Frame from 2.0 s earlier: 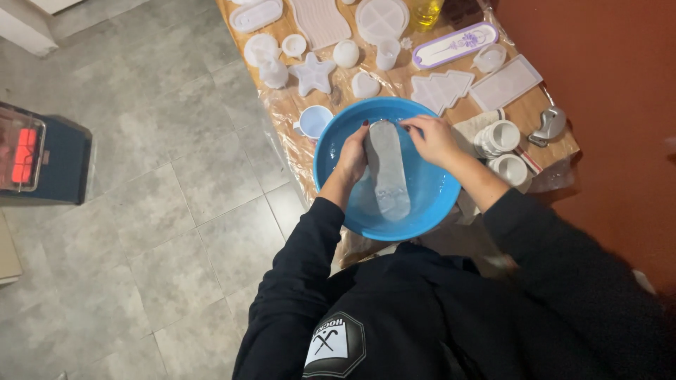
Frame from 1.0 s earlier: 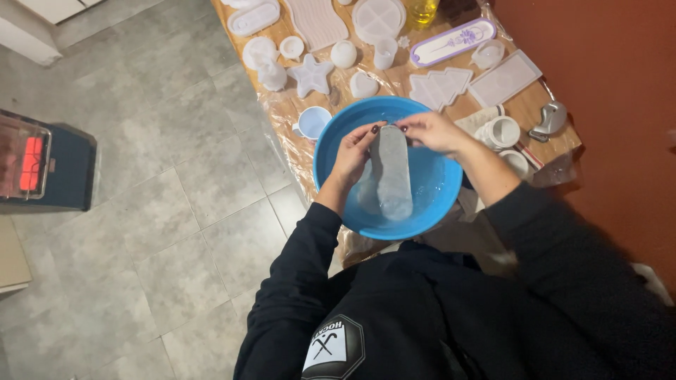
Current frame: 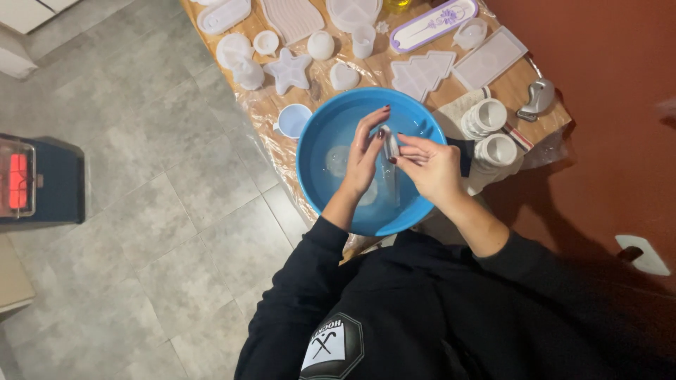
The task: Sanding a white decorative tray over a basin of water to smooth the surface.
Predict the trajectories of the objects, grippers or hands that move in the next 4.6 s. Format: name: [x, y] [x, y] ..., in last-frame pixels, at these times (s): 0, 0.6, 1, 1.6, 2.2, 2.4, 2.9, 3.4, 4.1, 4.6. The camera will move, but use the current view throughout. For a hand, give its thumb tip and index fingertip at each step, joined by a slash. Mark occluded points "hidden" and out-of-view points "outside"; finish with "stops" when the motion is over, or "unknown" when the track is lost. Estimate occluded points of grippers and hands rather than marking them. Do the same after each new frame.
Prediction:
white oblong decorative tray: [391, 164] [377, 160] [364, 167] [372, 173] [368, 179] [372, 172] [374, 177] [372, 176] stops
black and brown sandpaper piece: [462, 154] [455, 156] [452, 156] [394, 142] [364, 158] [372, 153] [367, 159] [368, 149] [361, 152] [359, 151]
left hand: [380, 133]/[389, 118] [380, 156]/[368, 135] [356, 161]/[351, 141] [374, 173]/[368, 161] [377, 180]/[372, 171] [378, 180]/[374, 169] [380, 179]/[375, 171] [377, 174]/[372, 162] [373, 173]/[368, 167] [375, 175]/[369, 172]
right hand: [396, 159]/[400, 135] [416, 153]/[411, 144] [455, 155]/[449, 142] [421, 143]/[410, 122] [378, 168]/[367, 149] [383, 162]/[375, 145] [380, 167]/[370, 154] [381, 162]/[371, 154] [376, 169]/[362, 157] [382, 168]/[364, 157]

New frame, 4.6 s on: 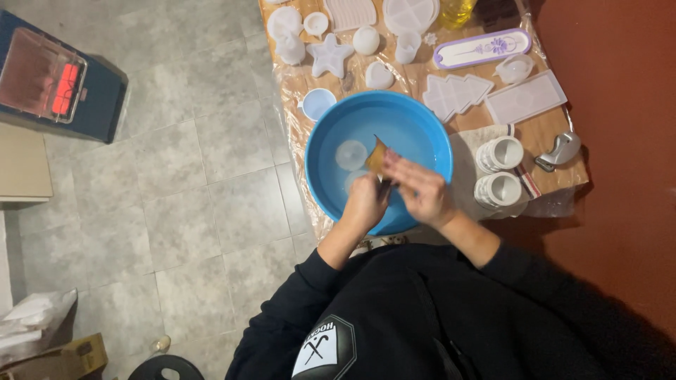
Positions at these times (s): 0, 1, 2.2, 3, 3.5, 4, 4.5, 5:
white oblong decorative tray: [383, 185] [389, 172] [389, 178] [390, 177] [388, 187] [390, 177] [393, 172] [389, 169]
black and brown sandpaper piece: [382, 160] [401, 159] [389, 152] [394, 158] [383, 161] [390, 150] [392, 148] [400, 154]
right hand: [400, 181]/[385, 167] [405, 163]/[403, 155] [401, 168]/[395, 149] [405, 171]/[398, 154] [400, 180]/[387, 166] [406, 172]/[393, 154] [407, 165]/[399, 148] [405, 165]/[407, 145]

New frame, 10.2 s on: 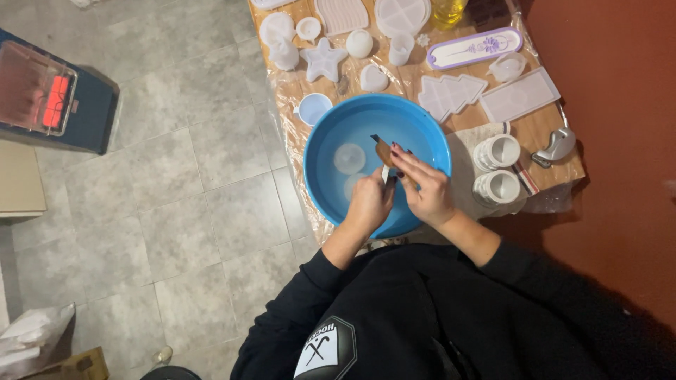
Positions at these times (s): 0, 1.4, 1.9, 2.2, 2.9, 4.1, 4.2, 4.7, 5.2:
white oblong decorative tray: [387, 177] [383, 178] [375, 169] [384, 171] [408, 176] [411, 185] [412, 186] [403, 181] [399, 180]
black and brown sandpaper piece: [387, 154] [385, 151] [472, 167] [491, 198] stops
left hand: [393, 183]/[391, 174] [390, 181]/[389, 167] [368, 157]/[372, 138] [352, 132]/[379, 131] [393, 129]/[408, 128] [409, 123]/[408, 133] [413, 121]/[413, 132] [386, 117]/[423, 129] [382, 121]/[413, 133]
right hand: [401, 172]/[392, 155] [401, 175]/[389, 160] [466, 174]/[484, 162] [423, 160]/[417, 161] [413, 118]/[403, 125] [426, 164]/[424, 157] [415, 179]/[417, 164] [427, 163]/[431, 167] [417, 132]/[412, 143]

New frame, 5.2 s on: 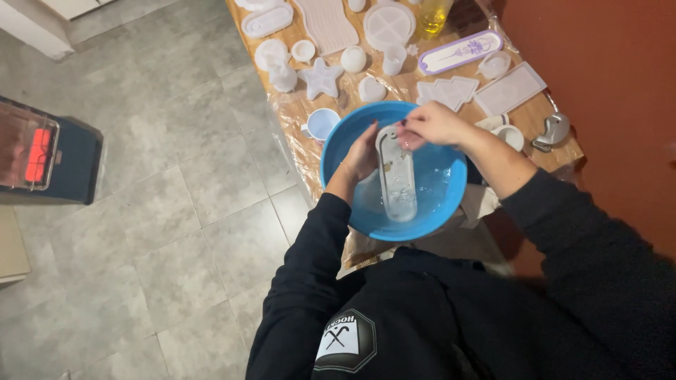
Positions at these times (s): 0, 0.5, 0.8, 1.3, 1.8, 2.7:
white oblong decorative tray: [396, 173] [405, 170] [420, 134] [426, 119] [422, 134] [413, 163]
left hand: [375, 121]/[404, 129] [400, 143]/[421, 145] [396, 148]/[419, 156] [349, 134]/[373, 125] [387, 140]/[378, 124] [384, 137]/[398, 135]
right hand: [407, 126]/[404, 137] [405, 136]/[398, 126] [433, 88]/[426, 80] [488, 96]/[487, 91] [488, 136]/[488, 129] [439, 190]/[439, 159]

